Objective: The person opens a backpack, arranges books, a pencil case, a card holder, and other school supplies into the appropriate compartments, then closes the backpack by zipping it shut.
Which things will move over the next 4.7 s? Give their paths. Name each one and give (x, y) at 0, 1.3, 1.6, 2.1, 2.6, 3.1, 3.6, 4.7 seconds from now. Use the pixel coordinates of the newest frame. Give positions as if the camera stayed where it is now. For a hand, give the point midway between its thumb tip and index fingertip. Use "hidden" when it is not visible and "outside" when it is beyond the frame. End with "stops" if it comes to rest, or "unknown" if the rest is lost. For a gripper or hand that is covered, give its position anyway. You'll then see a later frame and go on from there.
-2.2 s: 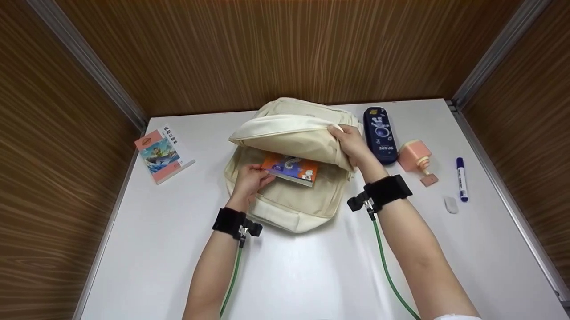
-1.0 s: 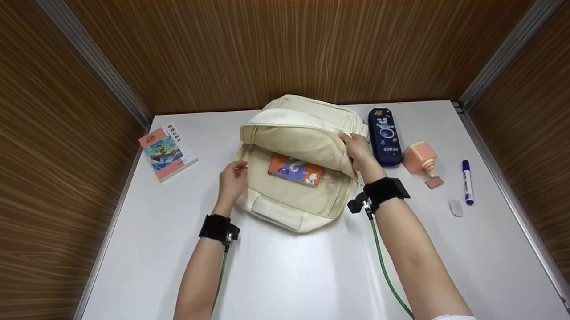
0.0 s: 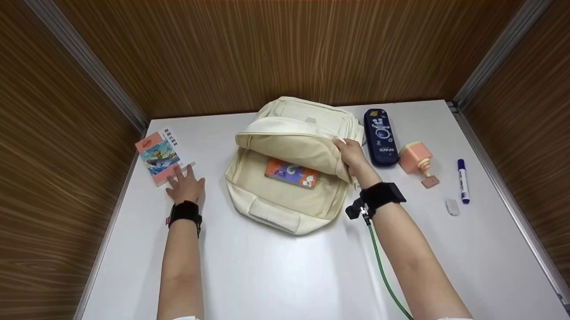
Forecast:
pink and white illustrated book: (164, 156) (179, 170) (187, 178) (188, 177) (188, 176) (189, 176) (189, 173) (194, 135)
left hand: (201, 170) (214, 193) (216, 196) (191, 189) (188, 192) (187, 193) (194, 192) (185, 157)

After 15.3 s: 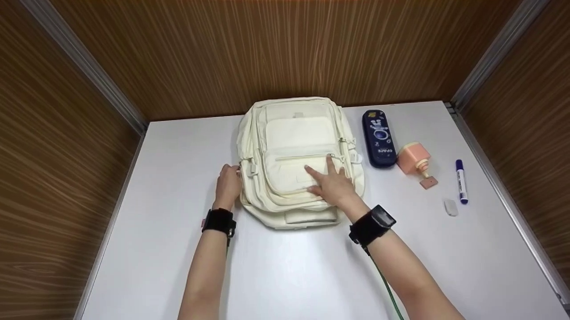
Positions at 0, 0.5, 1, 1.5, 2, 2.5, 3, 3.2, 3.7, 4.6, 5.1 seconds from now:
left hand: (246, 168) (247, 177) (247, 192) (242, 207) (249, 204) (249, 206) (258, 212) (260, 213) (264, 215) (273, 222) (263, 207)
right hand: (311, 175) (311, 174) (311, 173) (310, 173) (309, 172) (308, 169) (307, 168) (308, 167) (308, 168) (270, 214) (271, 217)

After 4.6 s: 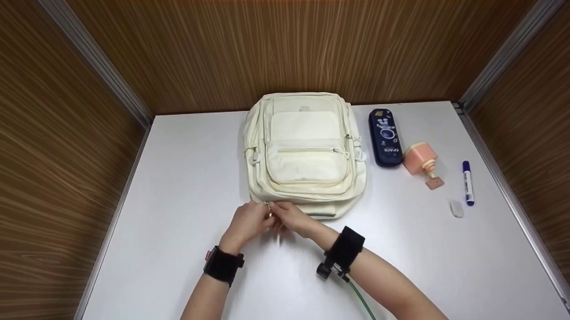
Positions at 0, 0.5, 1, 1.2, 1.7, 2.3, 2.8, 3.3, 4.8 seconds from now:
left hand: (276, 217) (266, 201) (257, 188) (256, 187) (255, 185) (253, 185) (257, 177) (311, 190) (326, 199)
right hand: (273, 209) (274, 212) (275, 212) (278, 211) (297, 211) (329, 213) (330, 210) (328, 204) (363, 202)

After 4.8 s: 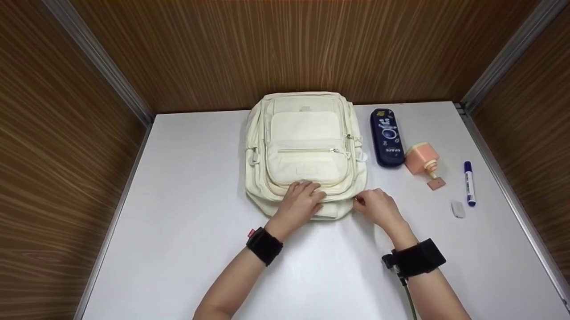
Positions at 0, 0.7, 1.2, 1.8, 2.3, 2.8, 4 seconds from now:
left hand: (327, 199) (325, 205) (321, 210) (317, 214) (314, 214) (324, 208) (313, 186)
right hand: (364, 203) (376, 194) (374, 178) (375, 161) (374, 157) (370, 142) unknown

